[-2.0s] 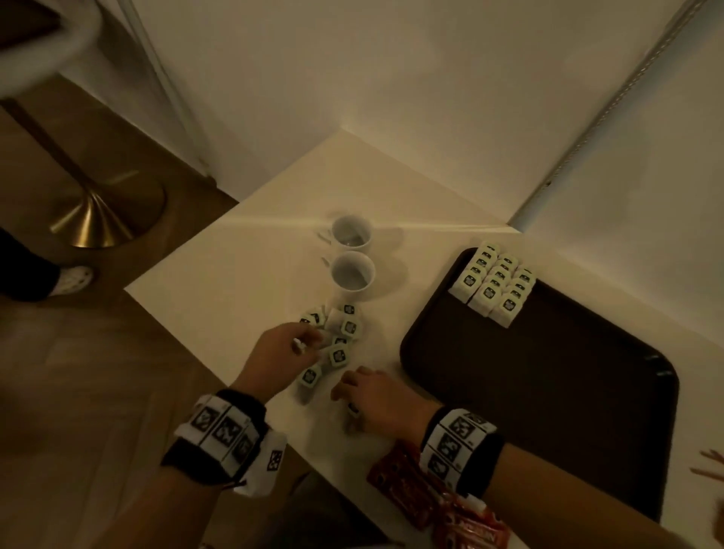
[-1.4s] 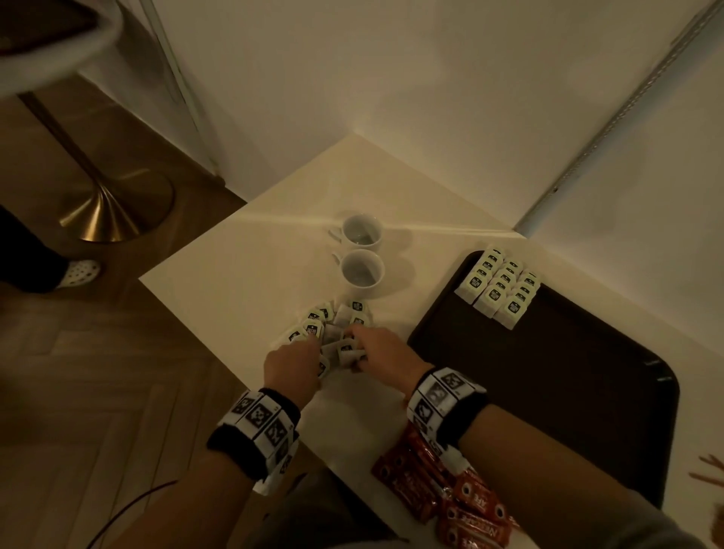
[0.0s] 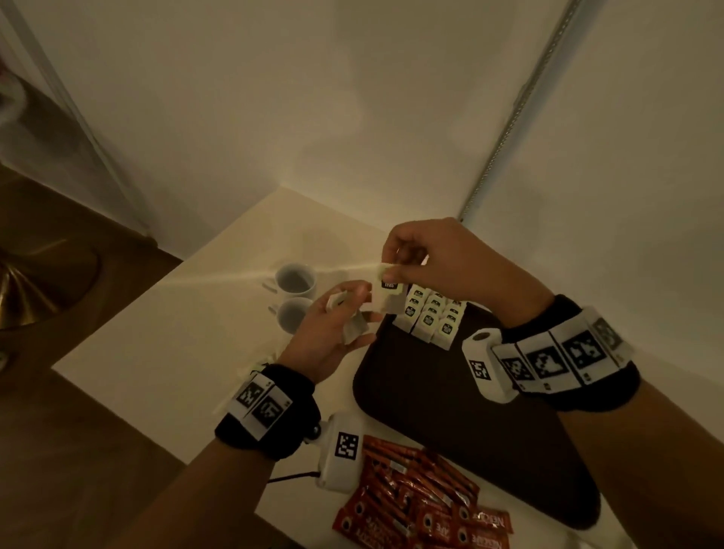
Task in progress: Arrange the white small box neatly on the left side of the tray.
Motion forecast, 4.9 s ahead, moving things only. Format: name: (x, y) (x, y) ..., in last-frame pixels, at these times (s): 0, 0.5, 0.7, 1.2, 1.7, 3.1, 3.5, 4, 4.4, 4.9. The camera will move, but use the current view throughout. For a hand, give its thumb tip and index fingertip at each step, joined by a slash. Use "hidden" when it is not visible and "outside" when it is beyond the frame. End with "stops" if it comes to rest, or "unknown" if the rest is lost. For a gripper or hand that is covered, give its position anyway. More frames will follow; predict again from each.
small white tea bag packet: (389, 291) (395, 280) (399, 282) (393, 264) (401, 265) (401, 339) (402, 326) (406, 318) stops
small white tea bag packet: (353, 324) (372, 307) (377, 312) (366, 281) (365, 273) (337, 289) (336, 288) (364, 284) (392, 248) (417, 246)
small white tea bag packet: (337, 303) (356, 311) (363, 289) (354, 281) (356, 275) hidden hidden (349, 288) (363, 276) (392, 276)
left hand: (364, 285)/(372, 285) (383, 269)/(395, 266) (403, 279)/(411, 278) (394, 265)/(396, 263) (394, 258)/(398, 254) (323, 255)/(352, 266) (320, 252)/(349, 265) (338, 243)/(383, 263) (370, 242)/(388, 244) (391, 238)/(422, 245)
right hand: (377, 274)/(382, 264) (381, 256)/(411, 264) (386, 251)/(423, 279) (404, 249)/(402, 248) (427, 255)/(420, 212) (410, 330)/(409, 328) (413, 318)/(413, 318) (357, 283)/(361, 259) (399, 229)/(391, 229) (391, 216)/(401, 211)

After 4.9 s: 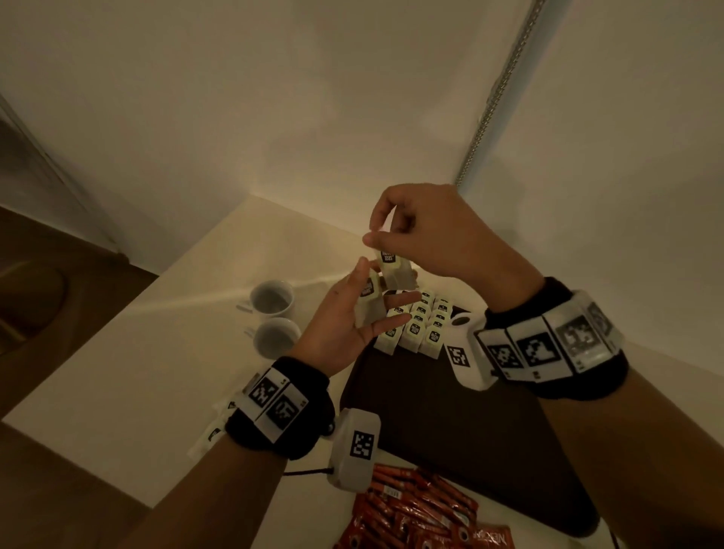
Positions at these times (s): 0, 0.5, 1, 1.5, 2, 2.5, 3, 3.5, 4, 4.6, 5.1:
small white tea bag packet: (394, 267) (377, 253) (400, 268) (405, 359) (407, 346) stops
small white tea bag packet: (369, 299) (342, 288) (341, 307) (321, 301) (324, 301) (362, 288) (379, 262) (387, 265) (398, 255) (428, 377) (427, 354)
left hand: (364, 258)/(400, 262) (378, 278)/(376, 261) (336, 264)/(356, 262) (297, 263)/(341, 266) (288, 264)/(342, 265) (344, 250)/(376, 252) (401, 286)/(405, 273) (385, 282)/(397, 273) (392, 284)/(398, 267) (272, 391)/(281, 379) (204, 424)/(225, 414)
right hand: (362, 235)/(374, 228) (375, 238)/(378, 230) (406, 254)/(408, 250) (411, 349)/(411, 346) (414, 331)/(416, 328) (359, 268)/(356, 266) (370, 233)/(365, 224) (383, 234)/(376, 233) (404, 228)/(399, 232) (435, 361)/(431, 361) (435, 339)/(433, 339)

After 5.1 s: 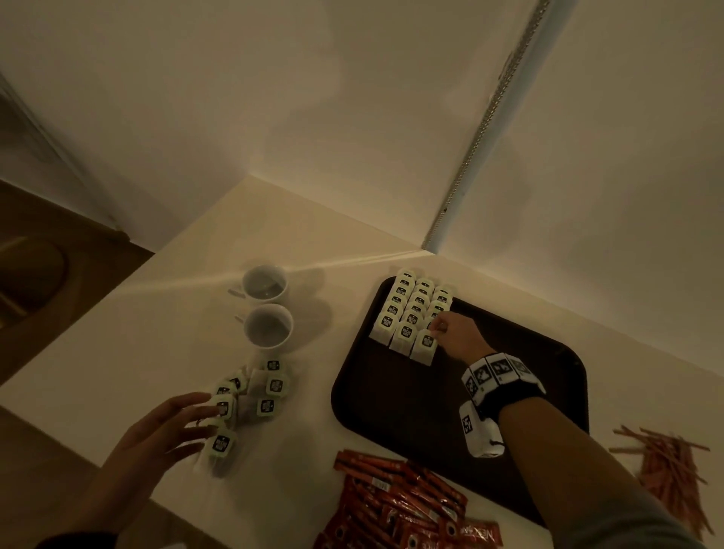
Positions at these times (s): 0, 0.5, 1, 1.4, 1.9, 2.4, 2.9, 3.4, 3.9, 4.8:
small white tea bag packet: (266, 406) (266, 406) (267, 399) (271, 400) (290, 369) (339, 324) (368, 298) (370, 281) (378, 274) (393, 307)
small white tea bag packet: hidden hidden hidden hidden (280, 400) (312, 349) (347, 322) (328, 290) (350, 310) (292, 298)
small white tea bag packet: hidden hidden hidden hidden hidden (293, 349) (304, 322) (316, 291) hidden hidden
left hand: (190, 410)/(212, 401) (217, 408)/(226, 405) (209, 412)/(221, 407) (230, 376)/(236, 371) (273, 328)/(323, 383) (305, 301)/(343, 321) (346, 274)/(379, 278) (360, 279)/(367, 265) (375, 288)/(385, 277) (288, 264)/(307, 261)
right hand: (433, 332)/(431, 331) (275, 403)/(278, 366) (259, 407)/(260, 375) (273, 406)/(275, 392) (291, 386)/(286, 375) (346, 300)/(339, 300) (354, 263)/(346, 256) (364, 250)/(361, 253) (377, 239)/(373, 226) (403, 290)/(397, 288)

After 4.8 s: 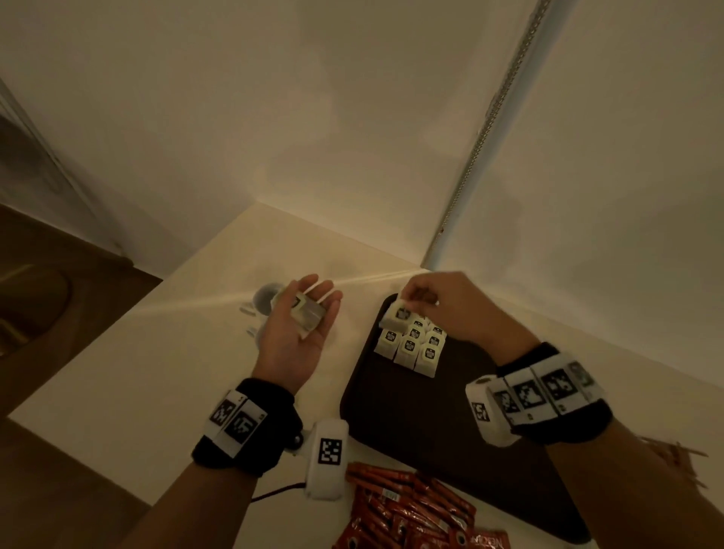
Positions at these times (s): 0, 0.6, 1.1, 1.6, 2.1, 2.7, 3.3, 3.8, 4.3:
small white tea bag packet: (398, 317) (383, 355) stops
small white tea bag packet: (304, 311) (313, 308) (332, 315) (371, 287) (389, 276) (383, 271) (418, 308) (404, 369) (403, 362)
small white tea bag packet: hidden (303, 318) (318, 321) (341, 313) (358, 312) (343, 303) (341, 325) (323, 327) (325, 329)
left hand: (300, 280)/(318, 277) (291, 272)/(338, 278) (306, 274)/(354, 289) (347, 272)/(373, 273) (357, 268)/(393, 275) (375, 291)/(384, 279) (336, 285)/(357, 284) (306, 289)/(345, 294) (301, 286)/(342, 293)
right hand: (406, 302)/(401, 300) (394, 343)/(391, 341) (351, 285)/(350, 275) (367, 264)/(364, 260) (366, 246)/(365, 218) (376, 240)/(369, 230) (424, 294)/(421, 291) (409, 356)/(410, 354) (401, 315)/(402, 314)

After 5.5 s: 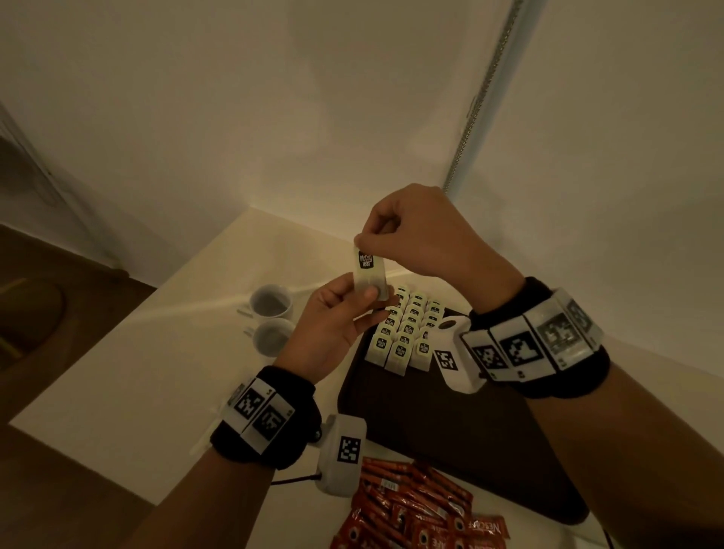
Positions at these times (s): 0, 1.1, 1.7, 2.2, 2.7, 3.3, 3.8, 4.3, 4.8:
small white tea bag packet: (369, 272) (425, 359) (419, 364) stops
small white tea bag packet: hidden (280, 397) (280, 397) (280, 397) hidden hidden (299, 413) (283, 381) (325, 350)
small white tea bag packet: hidden hidden (279, 381) (279, 381) hidden hidden hidden (318, 387) (322, 380)
small white tea bag packet: hidden hidden hidden hidden (232, 402) (236, 401) (229, 414) (267, 402) (310, 389)
left hand: (381, 293)/(387, 277) (292, 345)/(301, 336) (225, 397)/(239, 390) (230, 392)/(233, 384) (230, 448)/(214, 440) (242, 407)/(236, 409) (236, 385)/(241, 403) (280, 337)/(321, 366) (333, 353)/(343, 354)
right hand: (356, 238)/(364, 243) (430, 344)/(426, 343) (425, 351)/(423, 349) (318, 381)/(309, 369) (276, 409)/(275, 400) (299, 410)/(296, 387) (299, 417)/(289, 406) (285, 393)/(271, 374) (324, 327)/(318, 329)

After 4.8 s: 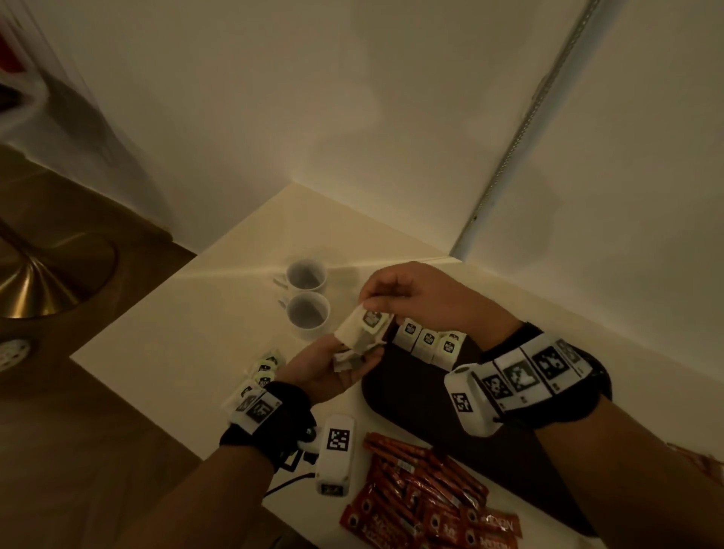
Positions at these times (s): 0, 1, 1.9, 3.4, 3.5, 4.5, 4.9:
small white tea bag packet: (364, 326) (411, 273) (407, 248) (402, 338) stops
small white tea bag packet: (355, 355) (364, 305) (370, 278) (341, 308) (350, 303) (389, 253) (388, 248)
small white tea bag packet: (343, 362) (353, 279) (364, 266) (330, 291) (340, 288) (364, 281) (354, 266)
left hand: (370, 331)/(378, 333) (382, 264)/(382, 269) (412, 267)/(404, 258) (327, 269)/(365, 278) (335, 266)/(374, 273) (368, 249)/(377, 246) (369, 238)/(376, 240)
right hand: (365, 303)/(359, 304) (390, 243)/(381, 246) (411, 223)/(401, 213) (372, 283)/(374, 272) (351, 296)/(351, 273) (372, 222)/(378, 226) (385, 217)/(398, 236)

